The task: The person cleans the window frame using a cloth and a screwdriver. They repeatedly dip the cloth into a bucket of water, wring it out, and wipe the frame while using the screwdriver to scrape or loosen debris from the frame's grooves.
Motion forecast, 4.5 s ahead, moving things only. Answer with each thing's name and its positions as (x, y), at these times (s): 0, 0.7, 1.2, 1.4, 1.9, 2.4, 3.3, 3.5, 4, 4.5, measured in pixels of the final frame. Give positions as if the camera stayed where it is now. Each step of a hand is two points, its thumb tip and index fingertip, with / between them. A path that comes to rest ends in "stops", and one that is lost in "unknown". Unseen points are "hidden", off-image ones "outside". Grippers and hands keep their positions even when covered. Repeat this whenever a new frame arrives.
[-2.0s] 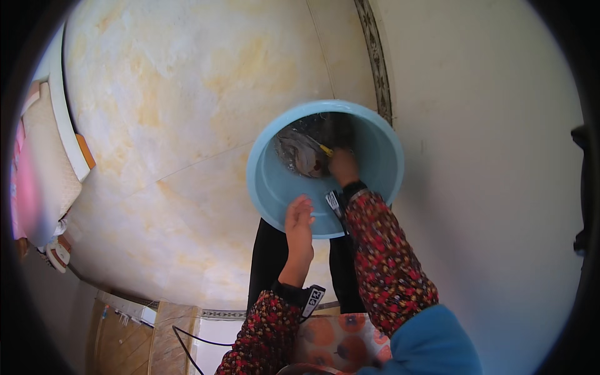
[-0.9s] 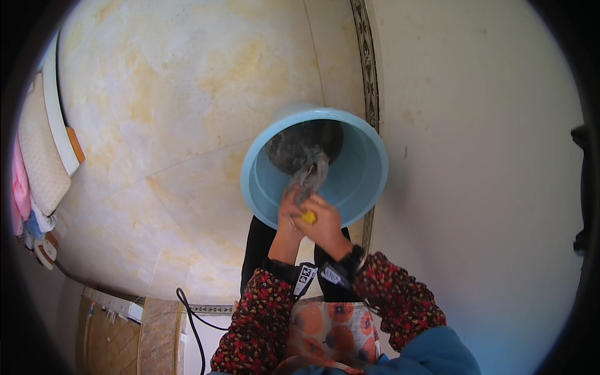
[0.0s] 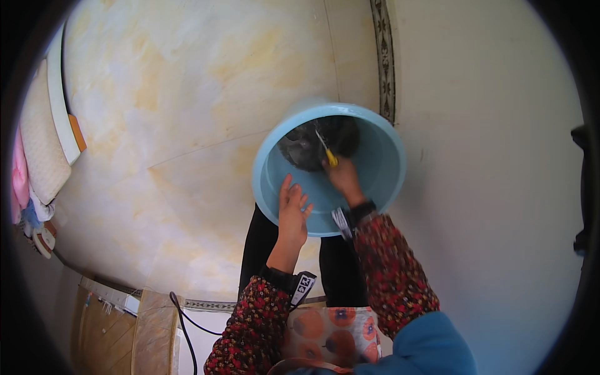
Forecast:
grey cleaning cloth: (305, 150) (315, 180) (301, 153) (317, 202) (317, 176) (299, 155) (314, 210) (328, 235) (339, 272) (316, 238)
yellow-handled screwdriver: (329, 155) (337, 161) (327, 151) (342, 225) (341, 155) (319, 149) (371, 233) (382, 212) (344, 224) (348, 260)
left hand: (297, 185)/(288, 176) (301, 185)/(297, 172) (295, 188)/(282, 179) (305, 180)/(295, 171) (305, 185)/(301, 173) (288, 185)/(283, 172) (314, 208)/(317, 197) (312, 239)/(327, 220) (359, 277)/(359, 251) (324, 252)/(328, 233)
right hand: (323, 163)/(326, 162) (329, 160)/(340, 158) (318, 162)/(323, 161) (319, 226)/(325, 224) (335, 158)/(342, 152) (317, 157)/(320, 154) (347, 234)/(348, 217) (362, 217)/(358, 193) (322, 250)/(319, 238) (330, 260)/(332, 249)

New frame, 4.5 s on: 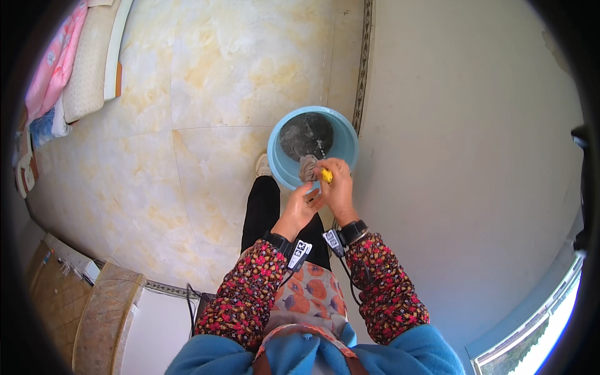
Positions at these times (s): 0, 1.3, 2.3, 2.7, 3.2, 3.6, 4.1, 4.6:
grey cleaning cloth: (308, 169) (321, 180) (328, 206) (319, 183) (304, 167) (309, 180) (360, 248) (321, 352)
yellow-handled screwdriver: (325, 174) (328, 157) (338, 174) (325, 164) (357, 174) (339, 188) (353, 273) (350, 367)
left hand: (310, 181)/(312, 178) (336, 191)/(325, 181) (340, 219)/(332, 201) (331, 197)/(319, 183) (311, 187)/(295, 169) (292, 182)/(300, 168) (350, 256)/(357, 242) (336, 355)/(354, 341)
right hand: (316, 174)/(318, 166) (320, 165)/(323, 159) (322, 179)/(315, 173) (323, 171)/(320, 167) (339, 173)/(339, 169) (323, 187)/(321, 192) (344, 272)/(350, 261) (337, 363)/(342, 362)

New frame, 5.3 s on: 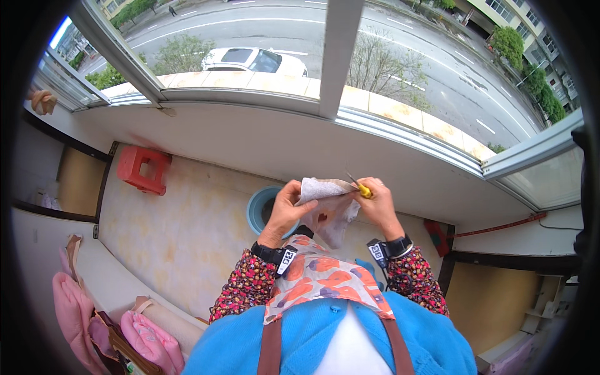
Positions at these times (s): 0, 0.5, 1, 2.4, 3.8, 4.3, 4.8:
grey cleaning cloth: (328, 204) (312, 192) (284, 146) (313, 136) (305, 131) (304, 128) (301, 128)
yellow-handled screwdriver: (362, 188) (314, 176) (332, 163) (329, 124) (326, 132) (321, 128) (318, 130)
left hand: (316, 206)/(310, 190) (320, 193)/(325, 182) (279, 139)/(292, 132) (306, 156)/(308, 148) (291, 113)/(284, 111) stops
right hand: (352, 193)/(354, 186) (324, 176)/(318, 166) (337, 175)/(334, 155) (335, 130)/(333, 125) (331, 141)/(329, 131) (326, 138)/(323, 129) (319, 142)/(314, 126)

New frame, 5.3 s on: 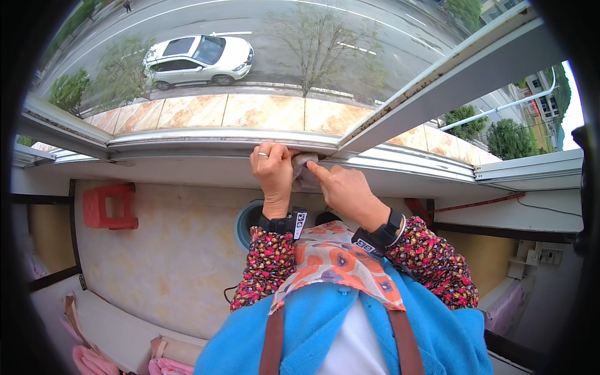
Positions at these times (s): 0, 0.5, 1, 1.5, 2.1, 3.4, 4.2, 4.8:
grey cleaning cloth: (304, 170) (313, 169) (322, 173) (302, 188) (303, 203) (295, 166) (290, 177) (300, 179)
yellow-handled screwdriver: (337, 174) (345, 176) (352, 179) (366, 186) (414, 127) (461, 187) (438, 191) (390, 180)
sliding window pane: (234, 64) (234, 64) (234, 64) (234, 64) (237, 63) (388, 70) (410, 86) (422, 95)
left hand: (284, 149)/(284, 155) (285, 149)/(283, 156) (308, 156)/(297, 153) (296, 175)/(296, 179) (301, 193)/(302, 197) (284, 141)/(278, 128) (284, 133)/(283, 116) (302, 141)/(301, 116)
right hand: (328, 184)/(315, 165) (338, 184)/(331, 168) (354, 190)/(349, 173) (366, 190)/(372, 178) (374, 132)/(401, 118) (451, 179)/(455, 182) (427, 184)/(432, 187) (384, 183)/(389, 176)

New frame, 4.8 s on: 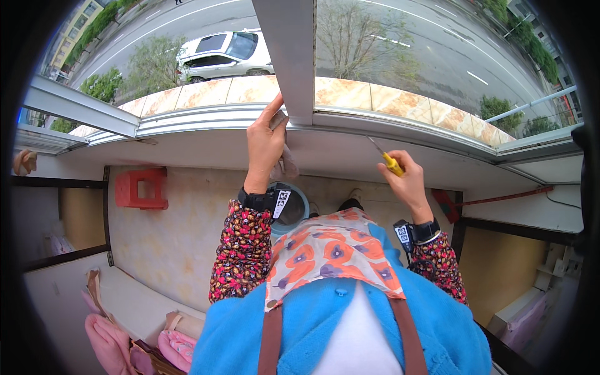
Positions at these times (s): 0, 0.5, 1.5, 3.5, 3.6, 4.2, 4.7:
grey cleaning cloth: (284, 155) (281, 159) (297, 175) (320, 144) (318, 143) (311, 143) (319, 144)
yellow-handled screwdriver: (389, 160) (319, 100) (345, 160) (325, 134) (323, 133) hidden hidden
sliding window pane: (417, 61) (420, 60) (375, 50) stops
left hand: (286, 117)/(282, 92) (270, 140)/(266, 127) (281, 141)/(282, 151) (316, 144)/(309, 130) (314, 145)/(307, 130) (310, 148)/(302, 132) (318, 150)/(313, 132)
right hand: (382, 163)/(388, 156) (324, 107)/(317, 91) (340, 169)/(339, 154) (337, 148)/(326, 134) (335, 147)/(325, 134) (328, 147)/(315, 132) (337, 144)/(325, 133)

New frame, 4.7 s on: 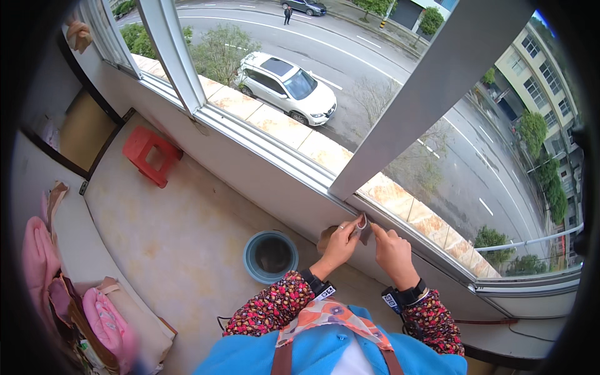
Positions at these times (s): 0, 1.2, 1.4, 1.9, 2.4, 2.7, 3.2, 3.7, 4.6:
grey cleaning cloth: (362, 230) (351, 245) (338, 249) (355, 256) (349, 265) (354, 275) (354, 237) (349, 230) (324, 224)
yellow-handled screwdriver: hidden (388, 255) (391, 268) (367, 294) (394, 264) (390, 264) (381, 239) (374, 234) hidden
left hand: (357, 233)/(360, 217) (346, 240)/(348, 225) (337, 242)/(339, 231) (326, 238)/(320, 238) (369, 271)/(371, 254) (370, 272)/(374, 266) (367, 257)/(381, 234) (348, 219)/(351, 203) (309, 215)/(314, 201)
right hand: (377, 237)/(372, 224) (387, 264)/(389, 248) (388, 274)/(394, 258) (362, 288)/(370, 286) (385, 271)/(388, 255) (381, 271)/(382, 261) (376, 248)/(386, 229) (382, 251)/(379, 233) (349, 224)/(346, 206)

